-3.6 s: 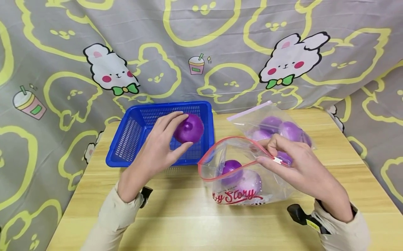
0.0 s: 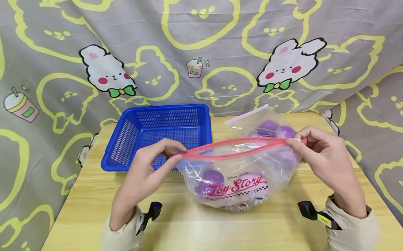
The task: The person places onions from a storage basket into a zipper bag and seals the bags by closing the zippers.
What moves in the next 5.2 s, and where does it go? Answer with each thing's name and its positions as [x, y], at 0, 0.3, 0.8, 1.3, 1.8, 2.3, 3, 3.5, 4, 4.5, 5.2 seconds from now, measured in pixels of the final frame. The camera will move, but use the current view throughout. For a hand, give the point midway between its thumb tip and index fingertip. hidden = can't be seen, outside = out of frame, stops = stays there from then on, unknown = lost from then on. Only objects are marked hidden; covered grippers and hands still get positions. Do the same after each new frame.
clear Toy Story bag with red zipper: [239, 174] [236, 170] [222, 165] [219, 172] [205, 195] [205, 198] [206, 197] [206, 196] [209, 192] [215, 190] [220, 186]
left hand: [182, 155] [179, 152] [171, 149] [171, 145] [229, 178] [229, 179] [225, 177] [222, 174] [218, 171] [216, 168] [213, 165]
right hand: [294, 145] [297, 144] [274, 130] [269, 144] [241, 178] [233, 184] [235, 180] [241, 175] [249, 172] [256, 167] [266, 163]

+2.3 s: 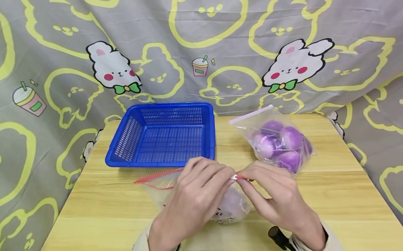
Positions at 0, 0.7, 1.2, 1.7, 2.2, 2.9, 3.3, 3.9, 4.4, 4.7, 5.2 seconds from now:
clear Toy Story bag with red zipper: [211, 195] [212, 195] [212, 193] [215, 190] [221, 188] [226, 184] [228, 181] [234, 177] [237, 173] [239, 172] [242, 168]
left hand: [235, 177] [232, 175] [229, 172] [225, 169] [222, 166] [219, 163] [217, 162] [214, 159] [211, 156] [208, 155] [200, 152]
right hand: [239, 182] [242, 179] [248, 174] [255, 170] [263, 166] [272, 162] [277, 159] [286, 152] [290, 144] [293, 141] [297, 136]

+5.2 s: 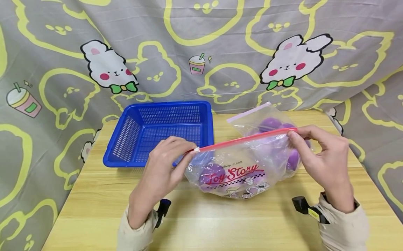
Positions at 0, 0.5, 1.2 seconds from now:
clear Toy Story bag with red zipper: [239, 167] [246, 161] [263, 147]
left hand: [197, 152] [188, 150] [194, 134]
right hand: [294, 134] [303, 130] [314, 122]

